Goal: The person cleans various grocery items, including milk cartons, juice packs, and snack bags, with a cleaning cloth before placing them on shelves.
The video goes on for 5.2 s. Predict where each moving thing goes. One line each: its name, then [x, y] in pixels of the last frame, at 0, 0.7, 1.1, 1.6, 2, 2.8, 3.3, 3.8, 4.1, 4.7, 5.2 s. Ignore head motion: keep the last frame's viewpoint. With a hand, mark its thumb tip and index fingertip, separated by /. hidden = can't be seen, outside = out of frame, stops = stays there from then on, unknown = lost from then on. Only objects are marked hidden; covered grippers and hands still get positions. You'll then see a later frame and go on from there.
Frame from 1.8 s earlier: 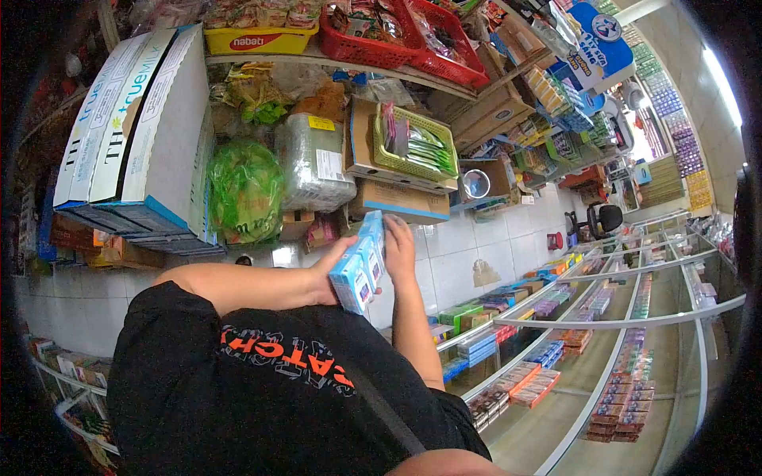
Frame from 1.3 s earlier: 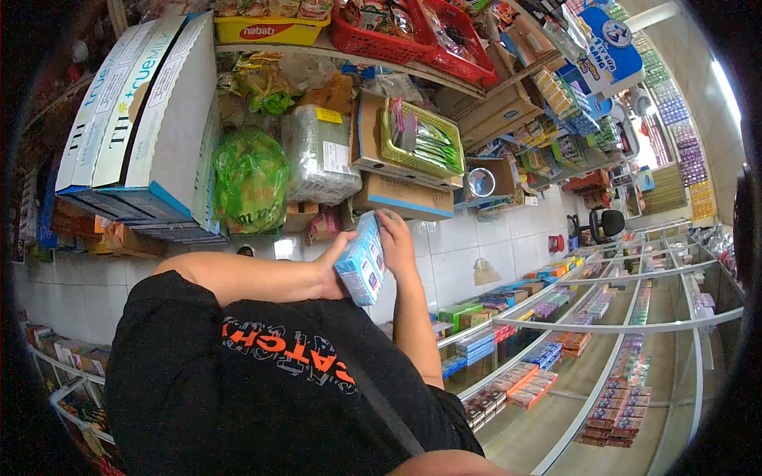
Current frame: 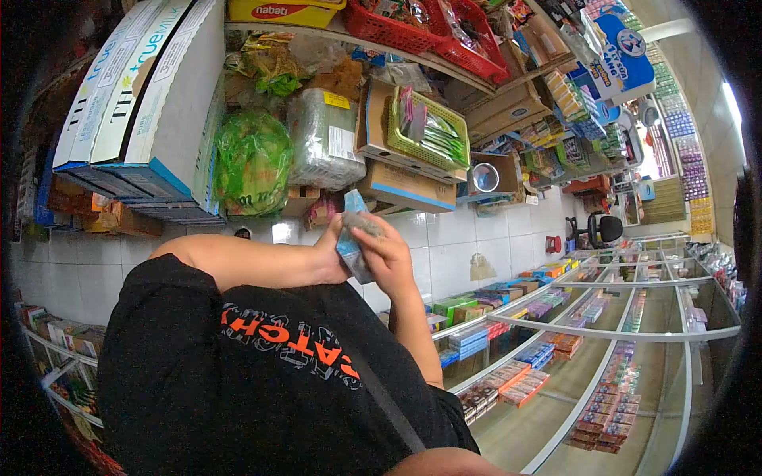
light blue milk carton four-pack: [352, 238] [362, 245] [348, 192] [332, 179] [343, 209] [385, 219] [406, 251] [392, 247] [388, 233] [400, 273] [423, 269]
grey cleaning cloth: [361, 225] [388, 204] [352, 212] [338, 196] hidden hidden [483, 236] [454, 230] [435, 226] [373, 208] [356, 224]
left hand: [344, 212]/[375, 229] [358, 218]/[380, 238] [337, 195]/[345, 204] [328, 187]/[328, 169] [336, 205]/[336, 195] [381, 206]/[382, 182] [403, 244]/[419, 210] [395, 244]/[404, 202] [381, 237]/[393, 197] [379, 211]/[364, 186] [354, 228]/[348, 224]
right hand: [367, 244]/[354, 227] [390, 218]/[385, 200] [353, 228]/[350, 214] [334, 192]/[339, 182] [370, 201]/[363, 190] [423, 219]/[417, 200] [505, 273]/[496, 231] [431, 244]/[404, 212] [437, 242]/[441, 226] [407, 280]/[415, 267] [449, 270]/[453, 263]

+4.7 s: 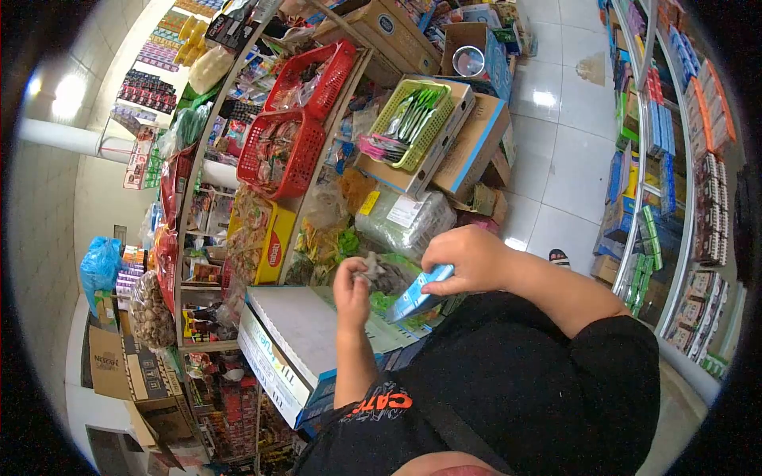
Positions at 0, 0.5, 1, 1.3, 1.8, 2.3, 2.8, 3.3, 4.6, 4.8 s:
light blue milk carton four-pack: [420, 294] [435, 266] [452, 304] [474, 325] [462, 323] [432, 265] [484, 274] [501, 238] [655, 163] [652, 164]
grey cleaning cloth: [383, 274] [386, 296] [410, 291] [425, 287] [450, 281] [442, 269] [435, 258] [429, 248] [515, 231] [519, 233]
left hand: [372, 282]/[372, 268] [370, 311]/[397, 292] [440, 324]/[452, 289] [448, 322]/[468, 304] [437, 323]/[455, 304] [441, 292]/[432, 271] [445, 280]/[435, 258] [448, 244]/[437, 243] [523, 235]/[517, 232] [527, 238]/[521, 235]
right hand: [430, 291]/[434, 269] [455, 232]/[458, 217] [463, 285]/[447, 266] [456, 291]/[441, 276] [455, 289]/[439, 263] [480, 249]/[476, 214] [515, 271]/[513, 247] [533, 244]/[541, 228] [652, 190]/[663, 197] [647, 188]/[656, 199]

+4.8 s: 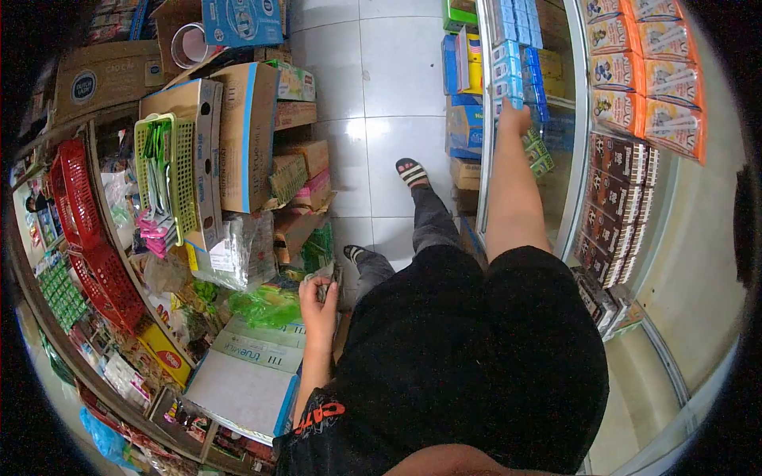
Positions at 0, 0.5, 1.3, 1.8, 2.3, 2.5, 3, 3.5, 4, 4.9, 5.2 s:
grey cleaning cloth: [321, 286] [331, 288] [334, 288] [336, 286] [330, 289] [328, 285] [325, 287] [334, 281] [330, 294] [450, 161] [418, 165]
green drink carton pack: [536, 150] [536, 150] [524, 140] [513, 151] [537, 183] [527, 191] [521, 198] [512, 207] [498, 220] hidden hidden
left hand: [334, 286]/[326, 285] [340, 291]/[333, 289] [346, 286]/[340, 284] [347, 285]/[342, 283] [340, 288]/[334, 287] [338, 289]/[332, 287] [336, 288]/[331, 287] [343, 281]/[336, 278] [326, 298]/[325, 284] [238, 295]/[242, 285] [178, 282]/[182, 273]
right hand: [501, 99]/[518, 107] [505, 108]/[520, 117] [528, 147]/[549, 143] [513, 165]/[535, 148] [533, 197]/[549, 197] [527, 210]/[539, 206] [534, 113]/[553, 105] [512, 96]/[532, 99] [387, 182]/[388, 146] [432, 147]/[441, 141] [389, 155]/[399, 152]

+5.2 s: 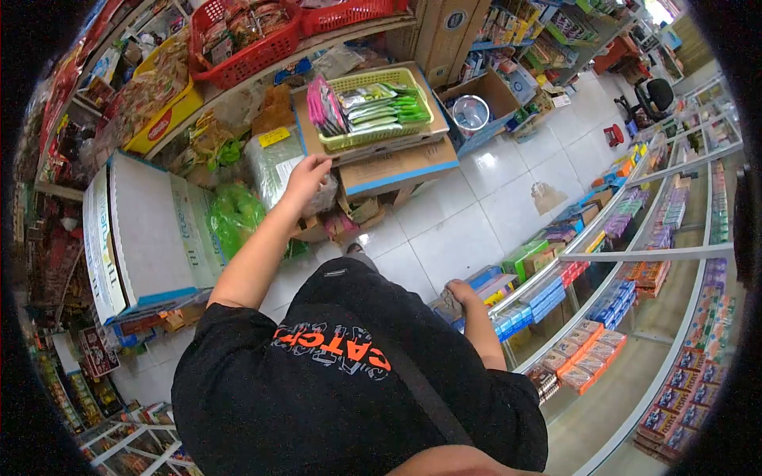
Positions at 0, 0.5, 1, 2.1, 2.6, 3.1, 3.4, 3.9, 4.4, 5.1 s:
grey cleaning cloth: [448, 305] [460, 227] [441, 94] hidden hidden [306, 82] [307, 74] [313, 63] [333, 46] [304, 100]
pink seasoning packet: hidden outside outside outside [300, 10] [291, 77] [311, 91] [304, 78] [328, 77] [310, 111]
left hand: [330, 163]/[331, 163] [375, 221]/[370, 223] [382, 159]/[376, 169] [259, 189]/[258, 190] [261, 92]/[246, 86] [283, 80]/[302, 66] [298, 90]/[314, 75] [294, 83]/[305, 67] [314, 81]/[310, 80] [291, 110]/[306, 93]
right hand: [447, 286]/[446, 289] [458, 215]/[456, 220] [431, 80]/[429, 79] [339, 4]/[334, 2] outside [308, 85]/[298, 72] [312, 81]/[303, 73] [318, 66]/[307, 53] [331, 43]/[324, 43] [310, 101]/[299, 95]

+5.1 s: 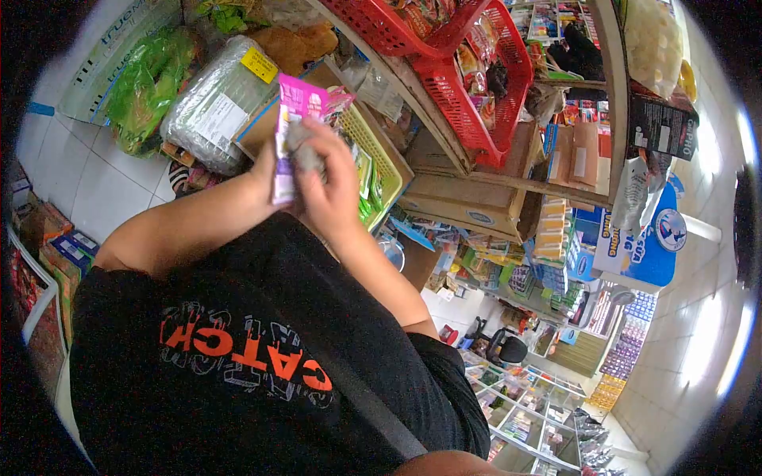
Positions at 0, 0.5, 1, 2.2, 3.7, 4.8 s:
grey cleaning cloth: [305, 149] [348, 116] [352, 116] [369, 185] hidden [454, 174]
pink seasoning packet: [298, 137] [320, 145] [321, 148] [341, 124] [326, 122] [326, 122]
pink seasoning packet: hidden hidden hidden [492, 76] [455, 59] [426, 142]
left hand: [287, 116]/[321, 125] [327, 124]/[358, 133] [327, 121]/[358, 134] [354, 130]/[342, 81] [264, 109]/[270, 105] [375, 124]/[391, 82]
right hand: [306, 160]/[310, 136] [346, 128]/[356, 107] [348, 135]/[352, 115] [371, 175]/[374, 162] [462, 52]/[464, 43] [483, 140]/[488, 119]

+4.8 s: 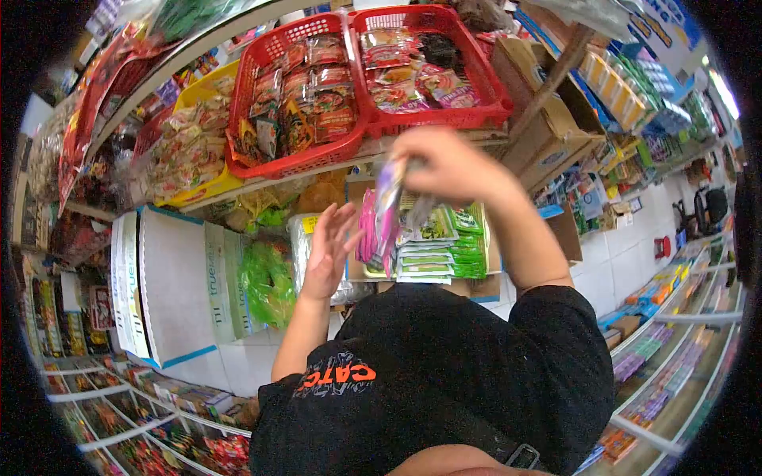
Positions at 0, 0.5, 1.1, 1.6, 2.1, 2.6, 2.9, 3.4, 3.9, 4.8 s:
grey cleaning cloth: [417, 214] [426, 240] [433, 262] [458, 268] [490, 266] [468, 252] [448, 264] [437, 257] [365, 236] [368, 272]
pink seasoning packet: [388, 212] [331, 229] [379, 279] [402, 267] [420, 261] [434, 269] [428, 248] [421, 248] [347, 243] [338, 283]
left hand: [332, 256]/[337, 205] [327, 236]/[357, 216] [384, 274]/[396, 255] [388, 247]/[408, 238] [411, 253]/[417, 248] [432, 267]/[438, 256] [426, 263]/[433, 251] [418, 260]/[427, 247] [338, 259]/[356, 240] [333, 261]/[335, 255]
right hand: [405, 173]/[395, 153] [356, 269]/[351, 255] [415, 256]/[397, 234] [443, 251]/[439, 242] [487, 260]/[497, 250] [457, 255]/[464, 238] [440, 270]/[445, 254] [437, 255]/[443, 235] [359, 233]/[349, 216] [341, 243]/[333, 229]

